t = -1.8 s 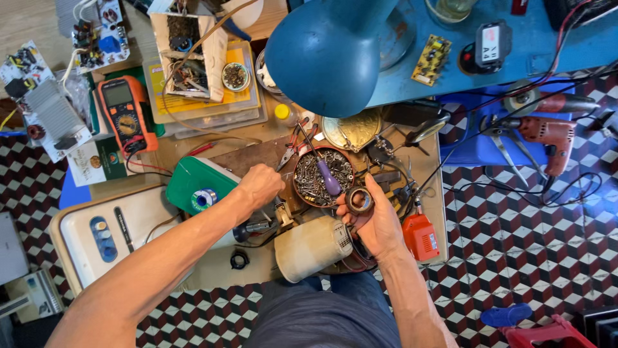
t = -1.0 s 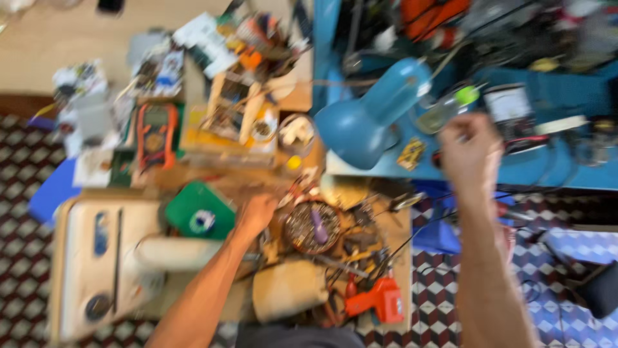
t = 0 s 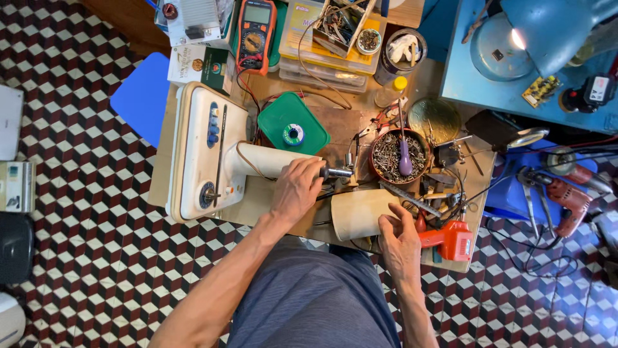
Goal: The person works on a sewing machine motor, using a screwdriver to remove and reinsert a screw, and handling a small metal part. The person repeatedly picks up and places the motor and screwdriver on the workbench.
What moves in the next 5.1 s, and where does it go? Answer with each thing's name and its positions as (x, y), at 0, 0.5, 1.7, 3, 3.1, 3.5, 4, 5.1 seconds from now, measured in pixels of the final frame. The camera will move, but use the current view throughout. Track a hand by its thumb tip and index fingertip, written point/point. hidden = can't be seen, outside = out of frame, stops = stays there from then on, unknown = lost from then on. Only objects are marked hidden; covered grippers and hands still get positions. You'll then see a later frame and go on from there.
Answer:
purple-handled screwdriver: (405, 156) (405, 156) (405, 156) (405, 156) (405, 156) (405, 156) (405, 156) (423, 157)
left hand: (320, 182)/(322, 166) (349, 175)/(351, 169) (307, 164)/(304, 177) (283, 217)/(289, 205) (284, 214)/(291, 204) (286, 211)/(290, 200) (290, 212)/(293, 218) (364, 204)/(368, 194)
right hand: (383, 220)/(389, 205) (351, 246)/(355, 238) (359, 207)/(353, 212) (336, 250)/(347, 243) (338, 254)/(354, 245) (356, 249)/(360, 239) (397, 212)/(386, 213) (418, 171)/(423, 169)

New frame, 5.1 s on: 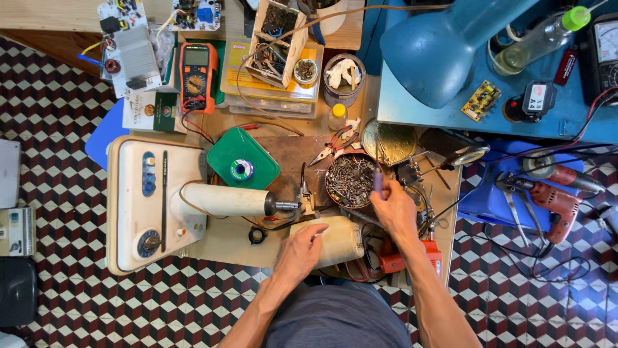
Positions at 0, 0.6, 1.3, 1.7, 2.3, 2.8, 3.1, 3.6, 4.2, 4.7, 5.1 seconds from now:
purple-handled screwdriver: (378, 180) (393, 223) (398, 210) (400, 197) hidden hidden hidden hidden (398, 226) stops
left hand: (317, 235)/(322, 223) (350, 198)/(344, 171) (355, 190)/(356, 181) (350, 180)/(350, 174) (347, 191)/(343, 172) (342, 190)/(339, 173) (344, 193)/(343, 185) (293, 247)/(299, 250) (60, 243)/(48, 229) (220, 244)/(226, 220) (255, 232)/(259, 211)
right hand: (374, 194)/(381, 191) (390, 234)/(399, 233) (389, 222)/(397, 215) (382, 205)/(383, 200) (368, 191)/(373, 190) (372, 185)/(374, 190) (373, 183)/(375, 186) (365, 221)/(367, 220) (268, 239)/(265, 250) (330, 263)/(325, 262) (361, 239)/(367, 241)

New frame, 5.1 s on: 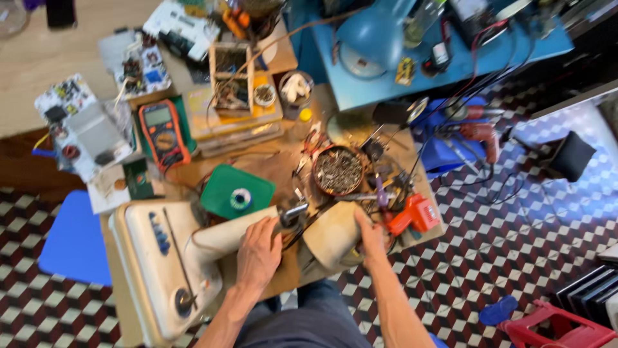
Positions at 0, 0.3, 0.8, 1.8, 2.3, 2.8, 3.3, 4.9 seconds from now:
beige fan motor housing: (334, 233) (333, 234) (339, 240) (281, 213) (209, 216) (143, 238) (132, 203) hidden
cream fan base with column: (174, 263) (175, 236) (170, 270) (150, 305) (116, 319) (119, 308) (99, 317) outside
left hand: (279, 236)/(276, 218) (288, 227)/(283, 201) (283, 239)/(276, 214) (150, 283)/(121, 269) (83, 293)/(42, 293) (82, 279)/(46, 294) (95, 290)/(58, 282) outside
right hand: (358, 214)/(360, 219) (343, 214)/(361, 217) (346, 227)/(372, 220) (255, 235)/(308, 178) (180, 249)/(211, 178) (105, 281)/(107, 197) (111, 257)/(114, 190) unknown

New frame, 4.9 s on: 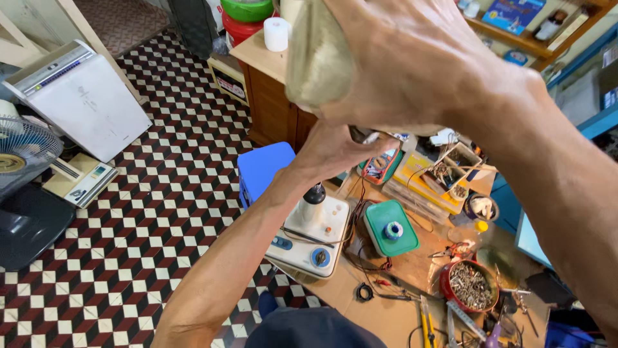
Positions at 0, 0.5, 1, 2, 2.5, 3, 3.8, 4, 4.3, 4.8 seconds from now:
beige fan motor housing: (333, 63) (282, 67) (405, 112) (442, 235) (440, 231) (440, 230) (445, 226) (446, 221) (451, 228) (428, 222)
cream fan base with column: (307, 228) (307, 228) (307, 228) (324, 217) (331, 214) (329, 214) (328, 208) (330, 203) (333, 197) (337, 192)
left hand: (391, 146)/(387, 118) (349, 134)/(347, 117) (375, 172)/(376, 151) (338, 214)/(325, 186) (335, 202)/(332, 190) (335, 198)/(334, 190) (336, 191)/(334, 188) (338, 190)/(337, 186) (340, 187)/(339, 181) (337, 179)/(335, 171)
right hand: (342, 113)/(337, 7) (268, 98)/(249, 22) (380, 124)/(421, 55) (463, 223)/(455, 216) (464, 220)/(452, 211) (464, 219)/(453, 211) (471, 217)/(461, 206) (472, 213)/(461, 202) (476, 220)/(465, 210) (450, 212)/(441, 207)

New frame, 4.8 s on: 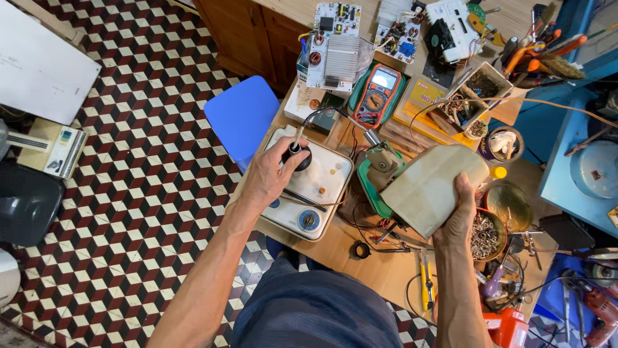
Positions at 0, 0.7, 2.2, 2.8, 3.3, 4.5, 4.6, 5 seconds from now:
beige fan motor housing: (433, 189) (432, 180) (367, 166) (403, 155) (438, 177) (420, 181) stops
cream fan base with column: (302, 184) (301, 203) (243, 202) (257, 214) (283, 193) (288, 186) stops
small beige cover plate: hidden hidden (306, 190) (306, 190) (306, 190) (342, 190) (342, 191) (345, 195)
left hand: (305, 155)/(302, 143) (304, 160)/(303, 151) (204, 184)/(195, 174) (255, 197)/(245, 187) (293, 164)/(286, 153) (335, 224)/(351, 205) (338, 222)/(351, 207) (347, 217)/(350, 217)
right hand: (463, 179)/(452, 164) (460, 169)/(449, 153) (386, 150)/(390, 136) (428, 141)/(427, 123) (469, 167)/(463, 149) (447, 168)/(453, 158) (446, 165)/(450, 158) (446, 163)/(447, 157)

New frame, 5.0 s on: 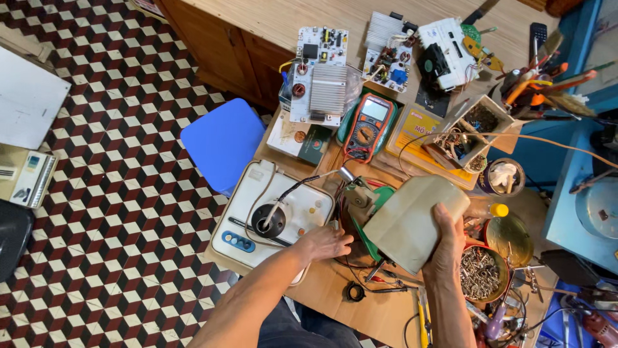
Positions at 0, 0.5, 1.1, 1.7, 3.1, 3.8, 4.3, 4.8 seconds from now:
beige fan motor housing: (415, 221) (435, 219) (445, 218) (414, 250) (460, 310) (456, 303) (436, 288) (348, 253)
cream fan base with column: (271, 220) (271, 220) (271, 220) (271, 220) (258, 233) (248, 230) (257, 228) (257, 224)
small beige cover plate: (334, 226) (310, 250) (269, 290) (287, 136) (273, 142) stops
left hand: (338, 248)/(340, 248) (347, 239)/(342, 238) (254, 285)/(258, 279) (273, 139)/(274, 136) (268, 208)/(288, 201) (279, 172)/(291, 187) (280, 168)/(290, 184) (284, 172)/(287, 187)
right hand: (441, 209)/(443, 196) (465, 208)/(462, 193) (477, 213)/(456, 191) (453, 246)/(433, 225) (505, 343)/(507, 278) (502, 333)/(505, 267) (478, 305)/(472, 257) (387, 244)/(367, 220)

